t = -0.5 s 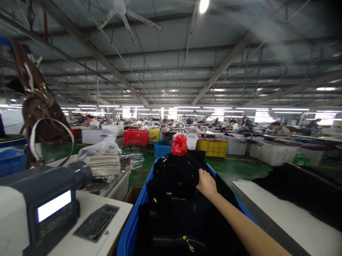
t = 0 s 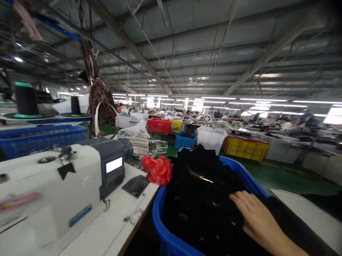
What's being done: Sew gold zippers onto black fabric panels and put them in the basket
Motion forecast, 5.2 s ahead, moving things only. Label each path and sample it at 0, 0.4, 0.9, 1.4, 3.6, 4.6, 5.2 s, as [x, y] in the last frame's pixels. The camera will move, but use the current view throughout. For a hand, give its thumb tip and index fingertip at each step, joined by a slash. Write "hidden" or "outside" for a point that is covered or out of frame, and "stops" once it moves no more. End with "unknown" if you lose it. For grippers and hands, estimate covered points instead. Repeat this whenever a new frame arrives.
small crumpled red plastic bag: [157, 170] [144, 181] [106, 225] [155, 232] hidden hidden hidden
stack of black zippered panels: [206, 185] [202, 180] [198, 175] [163, 163] [132, 200] stops

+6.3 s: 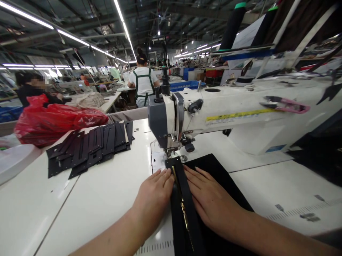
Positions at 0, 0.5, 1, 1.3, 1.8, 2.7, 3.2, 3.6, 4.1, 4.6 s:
black fabric panel with gold zipper: [211, 196] [210, 181] [214, 182] [212, 183] [211, 181] [207, 165] [207, 165] [206, 164] [206, 167] [204, 167]
black slotted zipper frame: [183, 206] [175, 199] [169, 193] [172, 194] [179, 194] [180, 184] stops
left hand: [170, 184]/[177, 178] [170, 184]/[175, 176] [172, 186]/[176, 175] [169, 183]/[175, 175] [170, 184]/[176, 174] [171, 172]/[177, 162] [171, 174]/[177, 164] [173, 171]/[177, 162] [171, 170]/[176, 162] [168, 170]/[176, 163]
right hand: [190, 192]/[173, 176] [184, 185]/[171, 168] [184, 187]/[174, 167] [188, 187]/[176, 168] [192, 192]/[173, 173] [191, 179]/[172, 162] [190, 178]/[171, 164] [189, 178]/[172, 164] [188, 175]/[172, 162] [190, 175]/[175, 164]

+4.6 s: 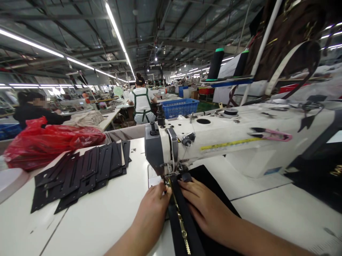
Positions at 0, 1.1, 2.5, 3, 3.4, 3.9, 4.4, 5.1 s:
black fabric panel with gold zipper: [206, 196] [211, 215] [201, 183] [200, 188] [203, 188] [204, 191] [201, 185] [199, 177]
black slotted zipper frame: [180, 217] [182, 221] [174, 195] [178, 200] [179, 197] [177, 197] [176, 190] [172, 185]
left hand: [168, 200]/[175, 191] [171, 213]/[177, 208] [163, 205]/[175, 198] [170, 206]/[177, 199] [168, 207]/[179, 199] [172, 211]/[179, 207] [170, 200]/[176, 197] [167, 198]/[174, 192]
right hand: [191, 207]/[174, 194] outside/[182, 255] [183, 205]/[175, 201] [179, 189]/[178, 191] [180, 175]/[180, 179] [184, 227]/[178, 227] [181, 210]/[176, 214] [179, 197]/[175, 200]

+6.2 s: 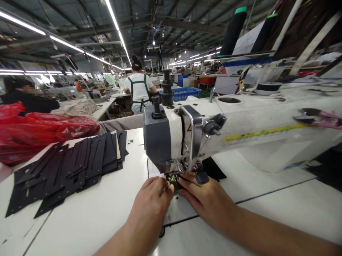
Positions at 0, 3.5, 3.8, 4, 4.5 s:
black fabric panel with gold zipper: [209, 169] [214, 208] [219, 223] [204, 223] [216, 221]
black slotted zipper frame: [174, 181] [203, 178] [205, 179] [211, 178] [200, 176]
left hand: [173, 194]/[178, 190] [256, 255]/[267, 237] [176, 204]/[177, 192] [168, 189]/[173, 184] [169, 197]/[176, 190]

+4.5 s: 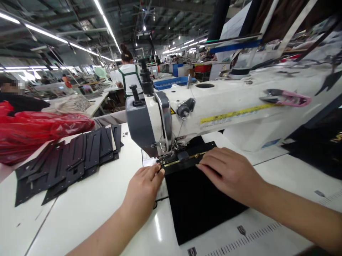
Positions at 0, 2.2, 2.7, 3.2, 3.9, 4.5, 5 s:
black fabric panel with gold zipper: [198, 192] [203, 187] [203, 186] [203, 188] [204, 187] [203, 186] [200, 186]
black slotted zipper frame: [186, 159] [186, 157] [186, 156] [182, 161] [191, 157] [190, 155] [191, 152]
left hand: [159, 178]/[166, 172] [172, 181]/[169, 171] [172, 181]/[169, 172] [157, 178]/[166, 172] [160, 179]/[166, 176] [161, 175]/[165, 172] [158, 173]/[163, 171]

